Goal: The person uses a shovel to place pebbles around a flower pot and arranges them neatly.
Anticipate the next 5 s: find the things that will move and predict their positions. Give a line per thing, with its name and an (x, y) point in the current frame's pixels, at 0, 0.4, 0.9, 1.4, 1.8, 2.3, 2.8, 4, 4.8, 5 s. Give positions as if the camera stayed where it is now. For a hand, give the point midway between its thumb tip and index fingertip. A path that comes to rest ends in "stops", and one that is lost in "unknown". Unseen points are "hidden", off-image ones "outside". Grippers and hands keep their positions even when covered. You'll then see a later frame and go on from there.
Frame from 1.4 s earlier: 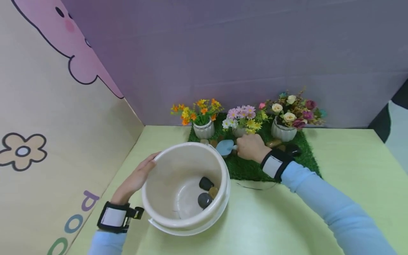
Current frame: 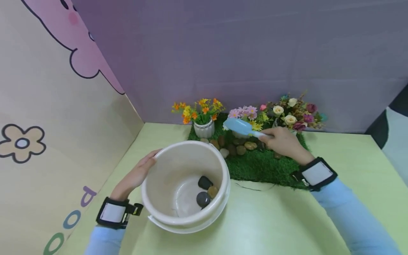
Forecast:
light blue toy shovel: (245, 129) (245, 132) (194, 173) (195, 185) (193, 184) (188, 173) (188, 170) (177, 159) (249, 143) (265, 149)
black oblong pebble: (205, 183) (205, 183) (205, 183) hidden hidden hidden (186, 165) (166, 154) (239, 136) (256, 142)
right hand: (259, 137) (262, 141) (217, 172) (205, 178) (202, 178) (200, 175) (206, 176) (200, 167) (268, 156) (282, 162)

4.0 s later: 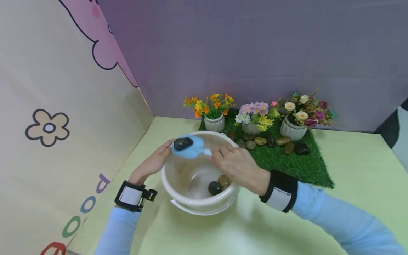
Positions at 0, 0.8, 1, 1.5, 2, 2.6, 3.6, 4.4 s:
light blue toy shovel: (194, 148) (264, 136) (280, 143) (284, 157) (285, 152) (289, 153) (281, 142) (196, 145)
black oblong pebble: (183, 144) (253, 129) (268, 136) (273, 151) (271, 148) (274, 149) hidden (271, 150)
right hand: (216, 157) (282, 148) (295, 155) (297, 168) (297, 162) (304, 157) (293, 162) (239, 197)

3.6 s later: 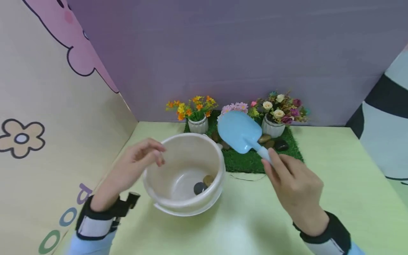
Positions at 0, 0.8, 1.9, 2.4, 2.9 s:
light blue toy shovel: (246, 138) (166, 138) (163, 137) stops
right hand: (265, 157) (216, 194) unknown

